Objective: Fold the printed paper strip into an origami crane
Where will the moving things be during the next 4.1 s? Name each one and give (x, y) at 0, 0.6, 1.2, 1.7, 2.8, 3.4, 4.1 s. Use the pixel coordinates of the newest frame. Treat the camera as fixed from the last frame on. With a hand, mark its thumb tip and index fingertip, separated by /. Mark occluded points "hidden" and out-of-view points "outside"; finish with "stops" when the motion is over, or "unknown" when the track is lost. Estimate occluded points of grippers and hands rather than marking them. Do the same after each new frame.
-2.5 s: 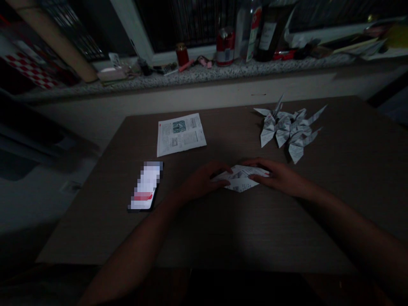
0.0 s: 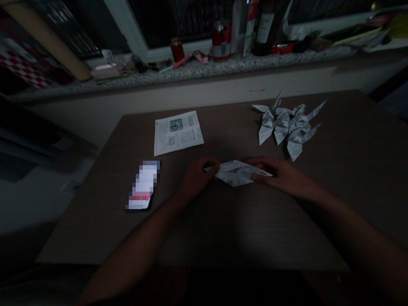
partly folded printed paper: (237, 173) (238, 169) (237, 163) (240, 168) (233, 181) stops
left hand: (219, 166)/(220, 165) (220, 166)/(220, 164) (220, 167)/(219, 162) (223, 169)/(223, 165) (231, 174)/(230, 173) (231, 175)/(230, 173) (233, 179)/(233, 176)
right hand: (250, 177)/(244, 164) (254, 163)/(249, 163) (264, 152)/(259, 154) (258, 156)/(257, 162) (252, 162)/(249, 165) (252, 162)/(248, 165) (252, 159)/(250, 167)

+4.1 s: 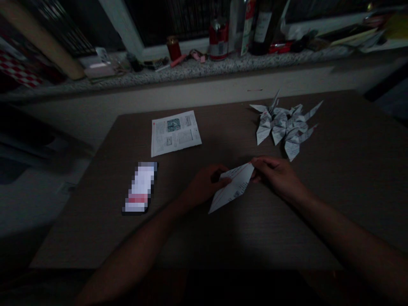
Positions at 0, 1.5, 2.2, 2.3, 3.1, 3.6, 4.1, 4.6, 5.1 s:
partly folded printed paper: (232, 184) (229, 180) (240, 175) (238, 175) (236, 177) (240, 176) (243, 176) (242, 178) (242, 180)
left hand: (232, 180)/(231, 176) (225, 168)/(225, 170) (229, 189)/(235, 182) (229, 188)/(235, 182) (229, 191)/(233, 186) (230, 191)/(237, 185) (240, 196)/(245, 181) (238, 196)/(241, 175) (239, 196)/(241, 174)
right hand: (250, 160)/(248, 168) (249, 163)/(246, 176) (251, 163)/(247, 157) (247, 168)/(240, 157) (235, 187)/(228, 164) (248, 178)/(242, 155) (250, 180)/(240, 160) (247, 177)/(237, 162) (244, 177)/(235, 160)

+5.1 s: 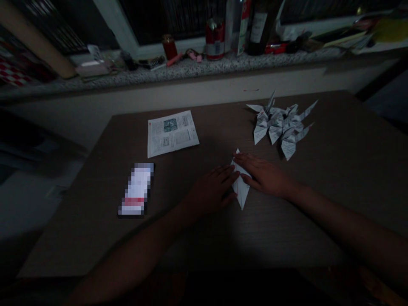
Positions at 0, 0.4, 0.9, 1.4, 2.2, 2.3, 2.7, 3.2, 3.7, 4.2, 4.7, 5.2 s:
partly folded printed paper: (240, 180) (241, 180) (239, 178) (238, 178) (239, 176) (238, 176) (231, 178) (232, 176) (235, 174) (235, 176) (231, 173) (229, 175)
left hand: (237, 196)/(239, 174) (237, 198)/(239, 176) (231, 217)/(240, 195) (236, 230)/(246, 207) (234, 226)/(244, 207) (232, 223)/(241, 205) (225, 199)/(225, 184) (222, 188)/(223, 181) (218, 176)/(219, 174) (220, 185)/(226, 177) (224, 186)/(224, 176) (227, 188)/(226, 170)
right hand: (242, 176)/(232, 160) (242, 177)/(232, 159) (242, 177)/(232, 157) (241, 177)/(232, 157) (244, 162)/(238, 140) (245, 166)/(236, 147) (245, 183)/(233, 168) (247, 183)/(235, 171) (252, 170)/(243, 167) (244, 171)/(237, 164) (242, 179)/(235, 173) (238, 184)/(231, 171)

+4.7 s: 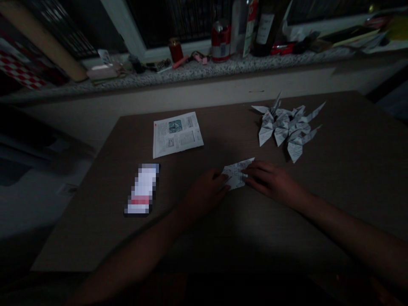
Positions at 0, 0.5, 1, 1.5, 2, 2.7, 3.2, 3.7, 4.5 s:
partly folded printed paper: (235, 174) (234, 176) (234, 179) (234, 181) (236, 183) stops
left hand: (228, 187)/(228, 178) (231, 190)/(231, 171) (231, 185)/(228, 176) (225, 190)/(229, 180) (226, 193)/(234, 189) (233, 205)/(234, 197) (235, 197)/(234, 197) (230, 190)/(233, 181) (228, 182)/(230, 178)
right hand: (247, 181)/(239, 175) (242, 186)/(236, 172) (243, 185)/(234, 175) (246, 181)/(245, 179) (247, 187)/(241, 186) (249, 203)/(244, 197) (248, 198)/(244, 198) (248, 202)/(239, 188) (244, 180)/(238, 178)

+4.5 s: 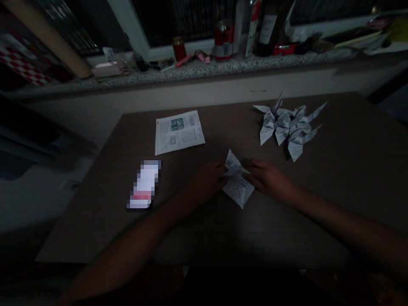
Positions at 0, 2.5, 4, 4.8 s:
left hand: (229, 179)/(230, 176) (231, 160)/(231, 151) (235, 175)/(233, 170) (240, 188)/(235, 170)
right hand: (244, 178)/(239, 176) (239, 172)/(230, 159) (245, 176)/(241, 172) (243, 179)/(243, 177)

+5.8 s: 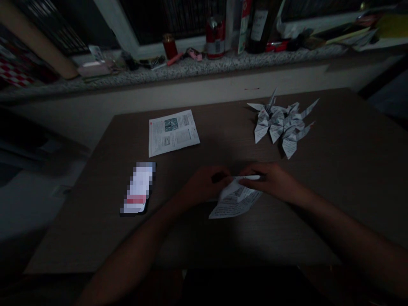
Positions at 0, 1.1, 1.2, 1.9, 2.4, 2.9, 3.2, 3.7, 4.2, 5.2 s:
partly folded printed paper: (235, 197) (229, 195) (228, 196) (238, 178) (239, 184) (241, 190) (242, 189) (241, 188) (245, 190) (246, 188)
left hand: (232, 179)/(230, 183) (229, 176)/(228, 179) (229, 176)/(228, 179) (234, 187)/(232, 163) (221, 173)/(227, 169) (224, 177)/(228, 172) (220, 173)/(226, 168) (217, 166)/(225, 165) (222, 168)/(227, 167) (218, 168)/(226, 164)
right hand: (240, 181)/(239, 180) (249, 168)/(241, 174) (247, 171)/(240, 175) (250, 162)/(248, 168) (247, 174)/(242, 174) (239, 184)/(237, 185) (241, 182)/(238, 184) (240, 181)/(238, 182) (240, 180)/(241, 184) (243, 180)/(243, 183)

